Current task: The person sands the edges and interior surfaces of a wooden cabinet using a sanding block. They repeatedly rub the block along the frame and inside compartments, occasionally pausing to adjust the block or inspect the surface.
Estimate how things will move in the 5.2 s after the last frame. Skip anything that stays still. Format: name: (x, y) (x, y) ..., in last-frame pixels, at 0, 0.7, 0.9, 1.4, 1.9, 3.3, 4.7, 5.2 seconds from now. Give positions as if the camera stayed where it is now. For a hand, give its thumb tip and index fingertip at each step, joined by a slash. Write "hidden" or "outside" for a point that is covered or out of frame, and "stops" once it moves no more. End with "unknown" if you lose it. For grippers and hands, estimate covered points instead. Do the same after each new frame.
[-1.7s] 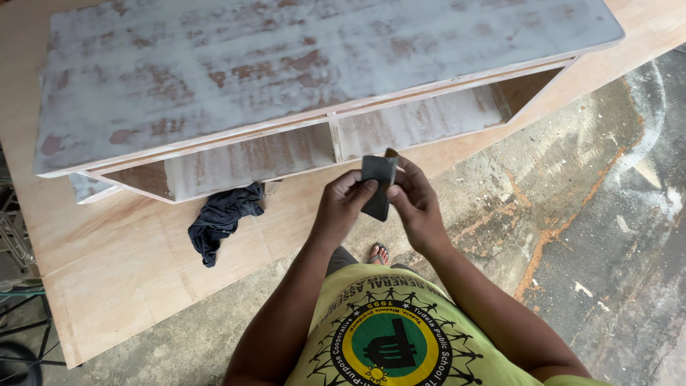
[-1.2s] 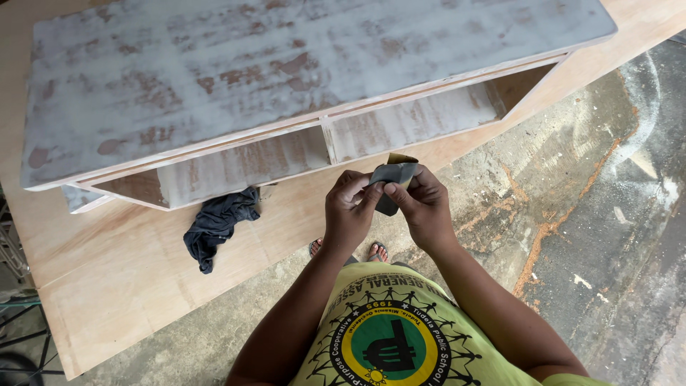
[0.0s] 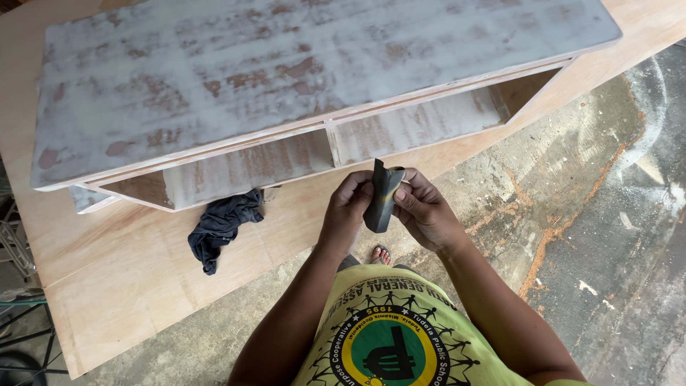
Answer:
dark gray sandpaper piece: (381, 196) (389, 185) (401, 179) (443, 170) (437, 171) (406, 182) (370, 171) (333, 196)
left hand: (372, 184)/(379, 175) (371, 180)/(373, 176) (387, 178)/(380, 177) (429, 167)/(430, 162) (425, 170)/(434, 170) (402, 181)/(404, 176) (356, 170)/(345, 162) (337, 185)/(332, 175)
right hand: (397, 191)/(390, 180) (393, 189)/(392, 169) (401, 181)/(412, 170) (448, 176)/(474, 170) (437, 176)/(453, 170) (416, 180)/(418, 177) (380, 194)/(387, 195) (353, 188)/(348, 170)

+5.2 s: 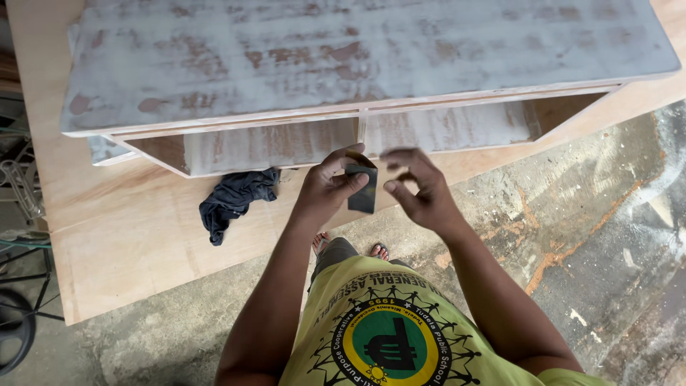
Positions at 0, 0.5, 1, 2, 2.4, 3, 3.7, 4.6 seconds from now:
dark gray sandpaper piece: (361, 184) (359, 202) (346, 201) (174, 218) (146, 223) (102, 223) (118, 238) (302, 212)
dark sandpaper piece with yellow mark: hidden hidden hidden (215, 206) (187, 213) (169, 201) (172, 205) (179, 206)
left hand: (367, 174)/(363, 164) (368, 178)/(368, 171) (348, 167)/(350, 164) (152, 194)/(163, 199) (116, 206)/(130, 208) (63, 218)/(79, 202) (105, 239)/(98, 236) (287, 207)/(286, 216)
right hand: (384, 180)/(382, 161) (375, 183)/(371, 181) (358, 171)/(357, 171) (192, 178)/(197, 190) (162, 188)/(166, 197) (147, 177)/(148, 186) (152, 191)/(180, 174) (317, 186)/(318, 191)

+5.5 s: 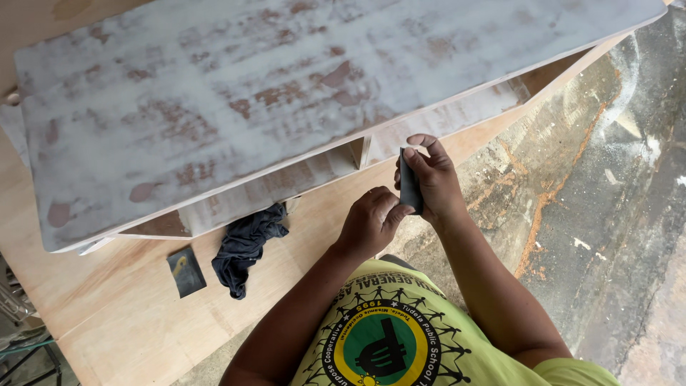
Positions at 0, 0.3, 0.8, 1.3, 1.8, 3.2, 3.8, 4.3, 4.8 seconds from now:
dark gray sandpaper piece: (411, 181) (411, 180) (420, 183) (422, 187) (423, 171) (407, 64) (388, 51) (398, 30) (369, 43)
left hand: (411, 205)/(395, 213) (403, 201)/(394, 203) (408, 211)/(395, 213) (404, 213)/(395, 219) (402, 209)/(390, 212) (351, 71)/(347, 36) (344, 52)/(338, 18) (342, 39)/(335, 5) (344, 34)/outside
right hand: (405, 150)/(409, 143) (410, 155)/(411, 151) (424, 153)/(425, 152) (421, 162)/(422, 160) (407, 167)/(407, 168) (400, 65)/(387, 67) (386, 57)/(373, 59) (397, 38)/(390, 38) (365, 45)/(362, 48)

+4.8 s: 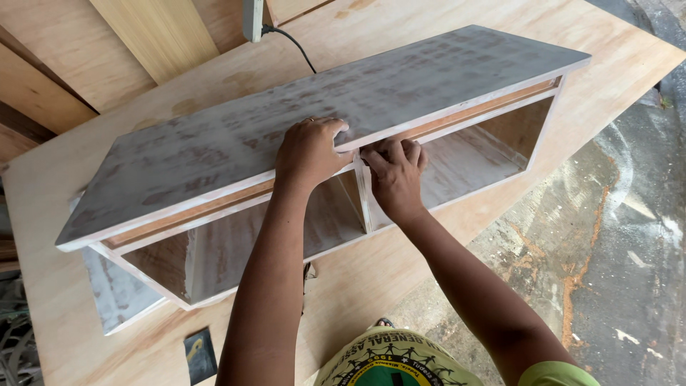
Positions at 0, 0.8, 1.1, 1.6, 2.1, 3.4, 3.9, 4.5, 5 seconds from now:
dark gray sandpaper piece: (371, 155) (392, 145) (388, 144) (368, 151) (383, 143) (388, 142) (369, 151) (368, 152) (399, 142)
left hand: (351, 151)/(346, 129) (343, 124)/(330, 135) (335, 121)/(324, 133) (335, 118)/(327, 130) (335, 116)/(326, 127) (344, 120)/(327, 130) (342, 119)/(326, 129) (338, 118)/(325, 131) (336, 115)/(324, 130)
right hand: (368, 157)/(366, 159) (389, 145)/(387, 142) (385, 144)/(380, 148) (369, 148)/(365, 152) (382, 142)/(383, 145) (385, 142)/(384, 141) (367, 151)/(362, 144) (368, 147)/(364, 150) (398, 138)/(393, 140)

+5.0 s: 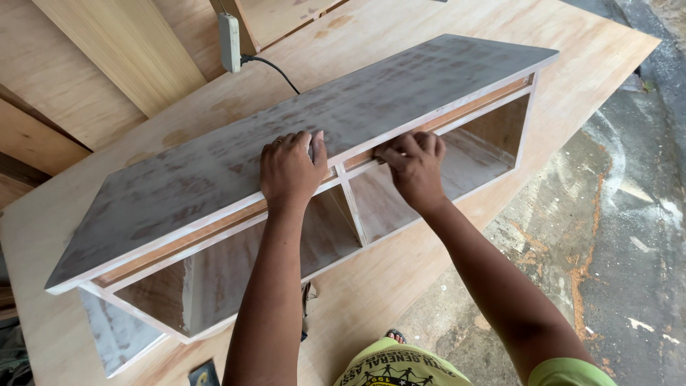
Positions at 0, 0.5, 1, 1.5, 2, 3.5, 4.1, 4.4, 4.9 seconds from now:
dark gray sandpaper piece: (384, 155) (353, 168) (372, 161) (354, 168) (377, 159) (356, 164) (354, 170) (353, 172) (356, 164)
left hand: (318, 136)/(308, 151) (317, 137)/(307, 150) (315, 134)/(309, 147) (314, 136)/(306, 134) (314, 135)/(308, 130) (311, 133)/(304, 127) (313, 134)/(306, 127) (310, 129)/(305, 124) (300, 117)/(298, 114)
right hand: (382, 152)/(378, 154) (351, 167)/(348, 169) (374, 157)/(369, 158) (356, 166)/(351, 169) (379, 159)/(372, 158) (356, 163)/(352, 165) (357, 168)/(349, 168) (362, 174)/(351, 172) (360, 172)/(349, 157)

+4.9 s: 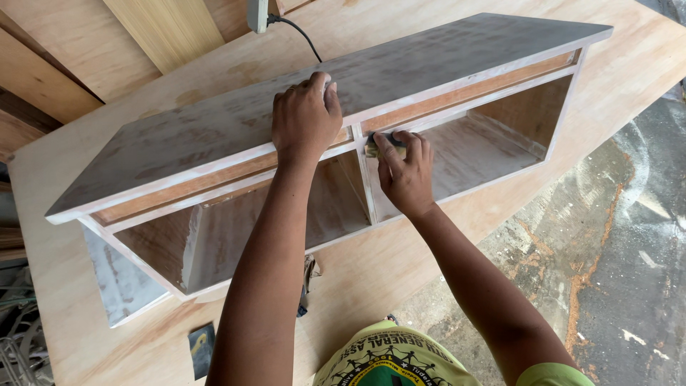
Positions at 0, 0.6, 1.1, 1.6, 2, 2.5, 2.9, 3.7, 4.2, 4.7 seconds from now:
dark gray sandpaper piece: (382, 144) (375, 137) (347, 128) stops
left hand: (330, 86)/(327, 83) (302, 130)/(303, 106) (301, 127)/(298, 104) (294, 129)/(294, 107) (300, 132)/(299, 109) (294, 128)/(295, 108) (299, 127)/(297, 107) stops
right hand: (385, 153)/(376, 136) (385, 138)/(374, 129) (351, 129)/(344, 125) (355, 142)/(348, 131) (352, 145)/(346, 136) (357, 142)/(345, 131) (350, 140)/(342, 132) (360, 144)/(345, 132) (350, 142)/(341, 134) (357, 139)/(344, 130)

